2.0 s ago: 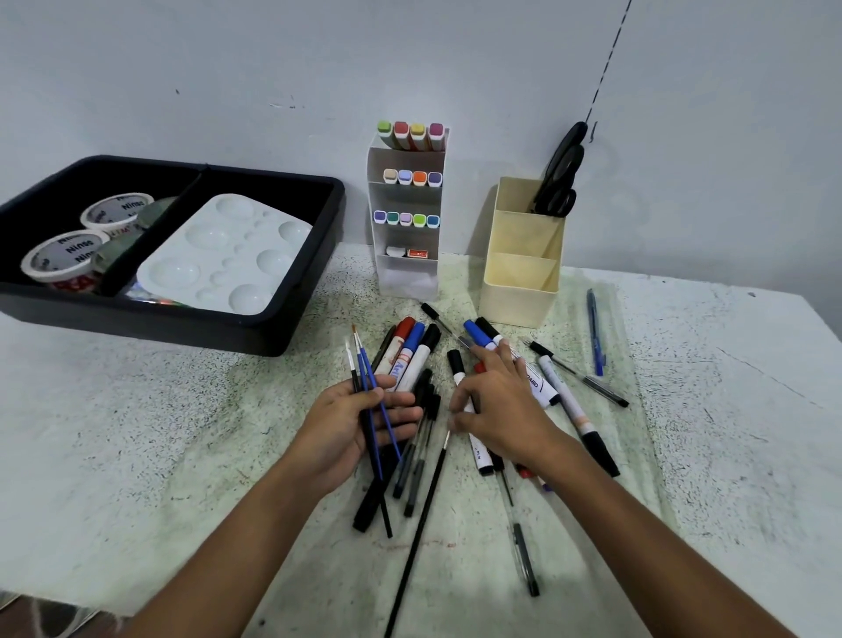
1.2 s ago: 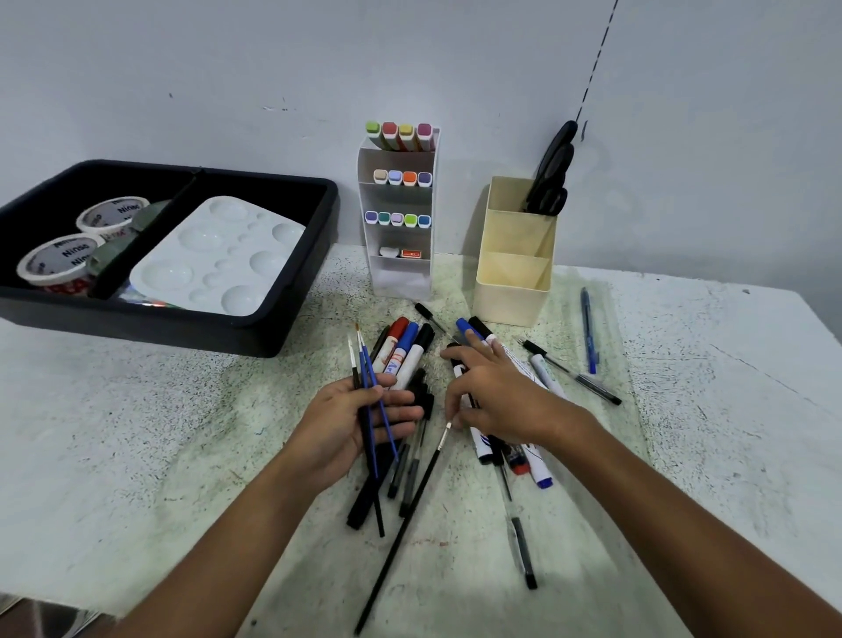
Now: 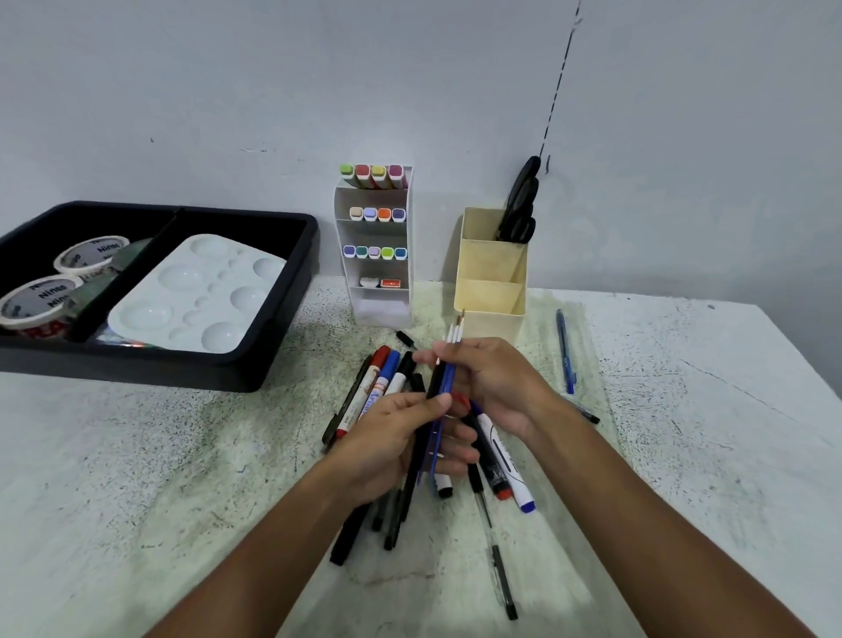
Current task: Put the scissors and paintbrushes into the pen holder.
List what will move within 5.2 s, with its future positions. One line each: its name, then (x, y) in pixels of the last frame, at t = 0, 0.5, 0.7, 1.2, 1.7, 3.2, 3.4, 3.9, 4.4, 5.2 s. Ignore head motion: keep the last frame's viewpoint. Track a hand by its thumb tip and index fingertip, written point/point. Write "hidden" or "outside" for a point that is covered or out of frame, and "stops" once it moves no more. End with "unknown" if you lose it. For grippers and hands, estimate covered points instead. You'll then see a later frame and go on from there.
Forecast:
bunch of blue and black paintbrushes: (433, 414) (451, 351) (451, 349) (500, 253) (539, 137) (469, 214) stops
long black paintbrush: (417, 441) (446, 348) (454, 336) (498, 246) (543, 121) (466, 211) stops
black-capped marker with orange label: (549, 411) (549, 411) (549, 411) (549, 411) (549, 411) (549, 411) (549, 411) (549, 411) (559, 439) (480, 388)
left hand: (452, 396)/(469, 414) (362, 352)/(425, 357) (376, 348)/(437, 353) (477, 330)/(492, 351) (482, 299)/(476, 267) (464, 363)/(455, 303) (426, 393)/(412, 344) (435, 410)/(415, 360) (422, 401)/(407, 358) (468, 386)/(467, 344)
right hand: (432, 345)/(424, 362) (471, 301)/(455, 290) (464, 312)/(447, 301) (493, 240)/(478, 236) (533, 131)/(532, 126) (489, 240)/(483, 229) (511, 346)/(502, 335) (506, 396)/(493, 371) (524, 456)/(546, 440) (479, 336)/(477, 325)

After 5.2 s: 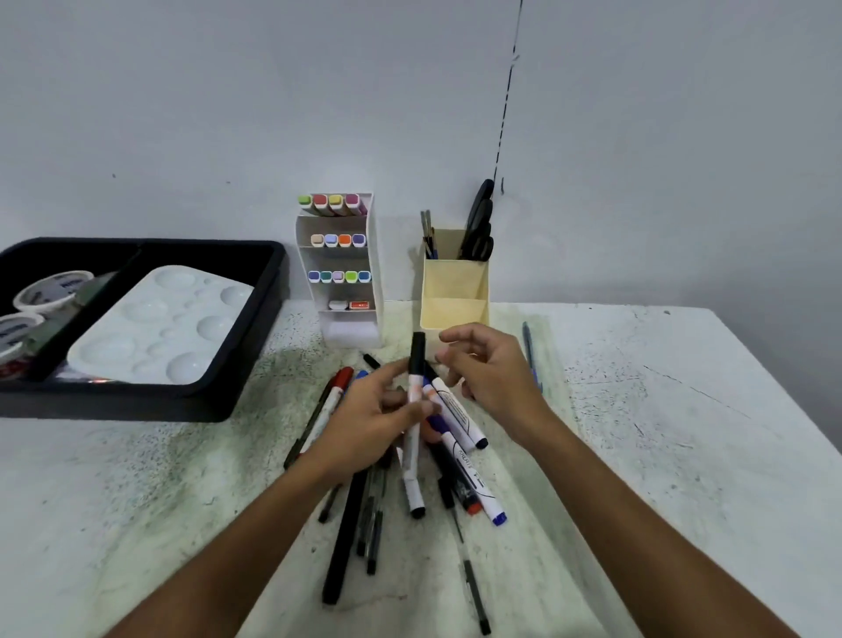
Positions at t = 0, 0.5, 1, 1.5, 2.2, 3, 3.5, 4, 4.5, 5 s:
black-capped marker with orange label: (413, 405) (341, 445) (360, 436) (371, 387) (431, 247) (429, 282) stops
slim white marker with black cap: (412, 489) (401, 457) (428, 497) (434, 469) (461, 245) (444, 279) (441, 273) (440, 280) stops
blue-capped marker with orange label: (449, 417) (449, 417) (449, 417) (449, 417) (449, 417) (449, 417) (449, 417) (449, 417) (449, 417) (431, 397)
black-capped whiteboard marker: (458, 410) (458, 410) (458, 410) (458, 410) (458, 410) (458, 410) (458, 410) (458, 410) (458, 410) (441, 384)
left hand: (432, 402)/(430, 362) (353, 435)/(336, 368) (367, 424)/(354, 366) (378, 368)/(366, 314) (434, 261)/(439, 242) (431, 288)/(434, 285) (423, 282)/(433, 283) (427, 290)/(433, 271) (428, 379)/(427, 358) (415, 388)/(418, 375)
right hand: (441, 353)/(438, 342) (387, 451)/(385, 406) (405, 427)/(402, 413) (408, 426)/(404, 400) (462, 247)/(459, 234) (437, 288)/(436, 283) (440, 279)/(435, 276) (439, 287)/(437, 274) (440, 369)/(435, 365) (431, 385)/(440, 364)

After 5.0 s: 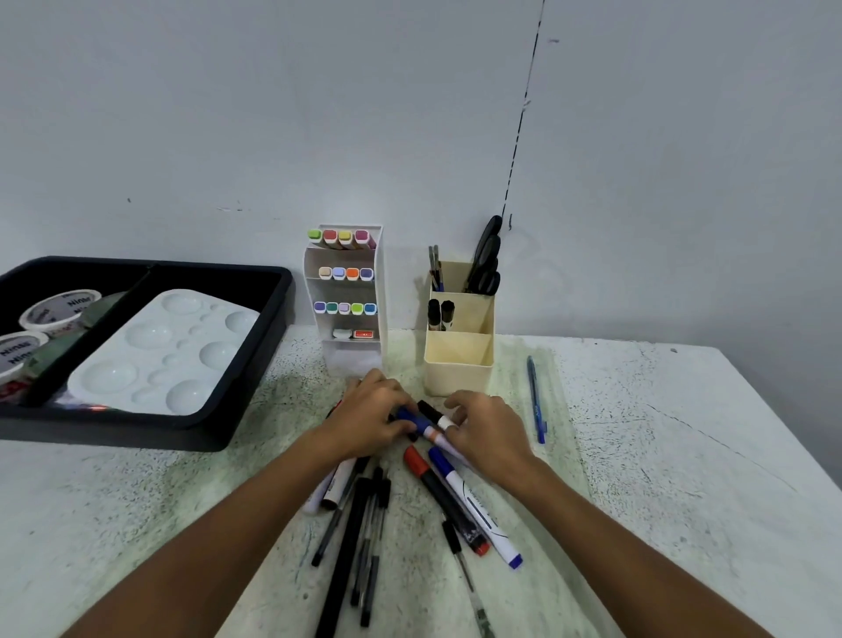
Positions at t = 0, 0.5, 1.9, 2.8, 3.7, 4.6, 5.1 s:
blue-capped marker with orange label: (434, 435) (443, 354) (462, 314) stops
black-capped whiteboard marker: (445, 424) (505, 331) (474, 315) stops
black marker with red cap: (446, 500) (446, 500) (446, 500) (443, 506) (491, 273) (437, 287) (441, 291)
blue-capped whiteboard marker: (475, 508) (475, 508) (475, 508) (476, 509) (536, 277) (488, 308) (486, 314)
left hand: (417, 422)/(420, 408) (439, 345)/(439, 325) (456, 314)/(459, 294) (414, 476)/(423, 451) (484, 264)/(488, 228) (427, 292)/(437, 268) (420, 292)/(442, 273)
right hand: (433, 420)/(443, 398) (511, 328)/(510, 317) (463, 324)/(466, 318) (438, 473)/(427, 440) (543, 264)/(547, 242) (488, 318)/(482, 303) (481, 323)/(480, 309)

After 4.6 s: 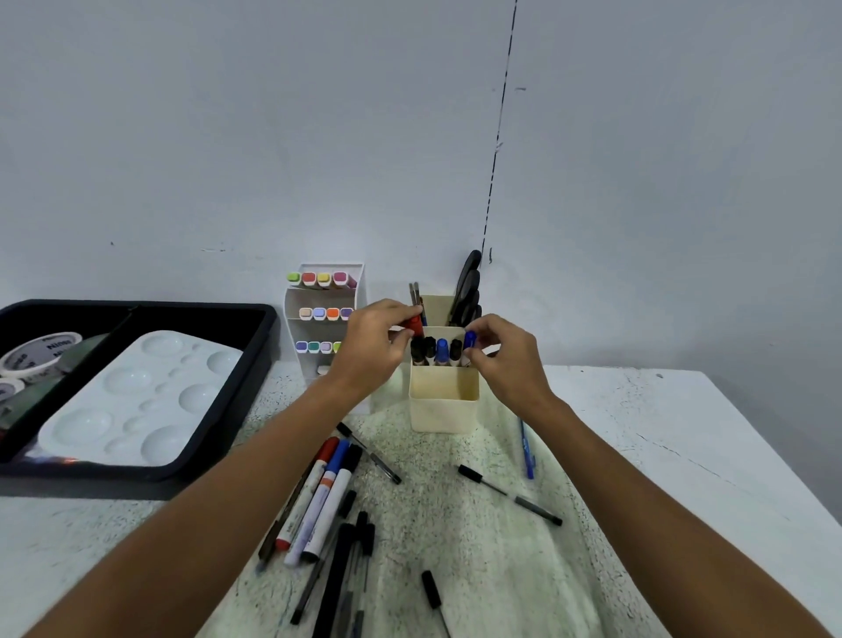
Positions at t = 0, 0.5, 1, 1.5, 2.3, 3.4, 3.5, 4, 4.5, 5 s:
white marker with red cap: (307, 495) (307, 495) (307, 495) (307, 495) (307, 495) (263, 523) (267, 520) (356, 400) (440, 284) (439, 318)
white marker with black cap: (331, 502) (331, 502) (331, 502) (331, 502) (331, 502) (332, 501) (337, 492) (427, 345) (472, 292) (456, 317)
left hand: (408, 328)/(417, 304) (401, 328)/(423, 308) (397, 349)/(422, 316) (412, 350)/(432, 321) (329, 474)/(331, 446) (318, 470)/(334, 436) (322, 463)/(338, 427) (391, 348)/(394, 289) (436, 275)/(445, 248) (429, 320)/(442, 300)
right hand: (471, 352)/(464, 337) (464, 357)/(462, 343) (468, 358)/(464, 346) (464, 359)/(459, 333) (399, 480)/(390, 453) (337, 479)/(357, 439) (344, 468)/(361, 433) (435, 319)/(449, 280) (476, 278)/(484, 251) (462, 321)/(446, 301)

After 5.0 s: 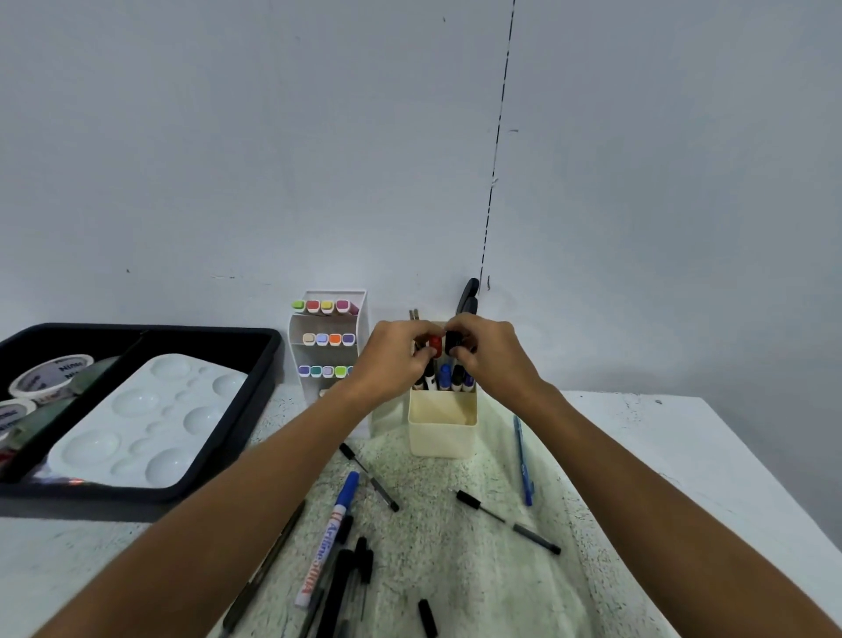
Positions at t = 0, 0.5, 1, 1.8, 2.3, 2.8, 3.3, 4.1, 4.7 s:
white marker with black cap: (454, 343) (456, 360) (454, 361) (445, 364) stops
blue-capped marker with orange label: (328, 539) (328, 539) (328, 539) (328, 537) (318, 527) (325, 519) (392, 403) (458, 327) (462, 343)
long all-black marker: (334, 599) (334, 599) (334, 599) outside outside outside (434, 379) (485, 325) (473, 346)
left hand: (429, 346)/(441, 327) (428, 369)/(441, 341) (424, 371)/(446, 345) (347, 513)/(346, 478) (332, 506)/(335, 463) (335, 490)/(346, 433) (397, 382)/(407, 328) (455, 321)/(466, 291) (458, 340)/(476, 328)
right hand: (461, 347)/(445, 328) (459, 347)/(448, 351) (468, 348)/(466, 371) (323, 559)/(344, 522) (314, 602)/(339, 550) (340, 566)/(347, 532) (447, 345)/(440, 312) (494, 316)/(485, 285) (479, 341)/(467, 326)

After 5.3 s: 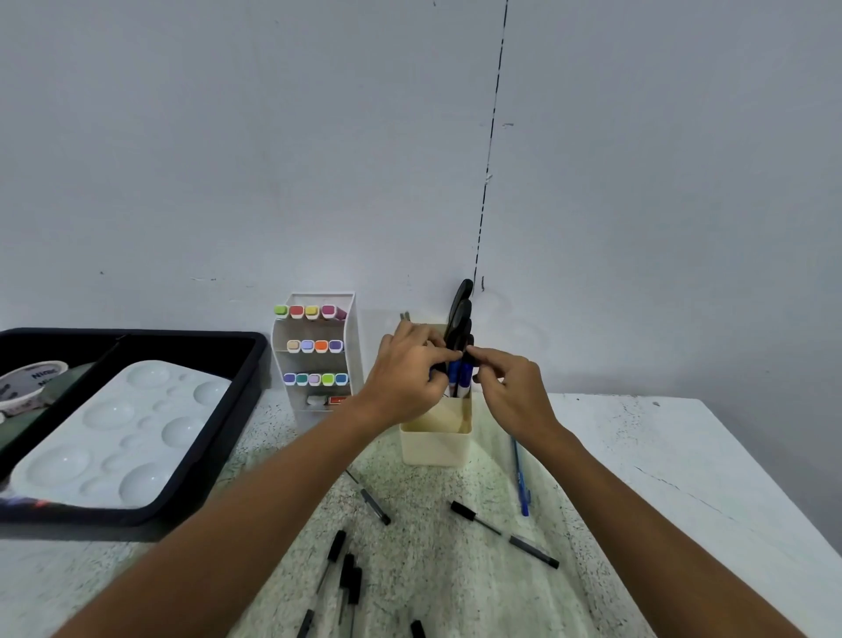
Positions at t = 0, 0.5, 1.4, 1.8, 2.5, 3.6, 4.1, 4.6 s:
blue ballpoint pen: (520, 474) (520, 474) (473, 495) (440, 541) (410, 534) (418, 543) (442, 576) (450, 570)
clear pen with black cap: (505, 534) (505, 534) (444, 567) (431, 621) hidden (424, 569) (446, 608) (461, 589)
clear pen with black cap: (418, 629) (418, 629) (418, 629) (418, 629) outside (423, 587) (432, 600) (432, 604)
clear pen with black cap: (364, 493) (364, 493) (368, 568) (365, 572) (368, 574) (362, 592) stops
bunch of black-capped pens: (347, 599) (347, 599) outside outside outside (344, 618) outside outside
left hand: (437, 369)/(458, 350) (415, 400)/(398, 347) (386, 569)/(386, 508) (312, 571)/(305, 499) (387, 637)/(385, 551) outside/(359, 570) (428, 579)/(402, 502) (402, 572)/(394, 531)
right hand: (486, 366)/(467, 346) (477, 379)/(467, 345) (446, 552)/(448, 528) outside/(404, 553) (399, 615)/(400, 547) (429, 590)/(419, 557) (413, 536)/(390, 501) (411, 530)/(421, 524)

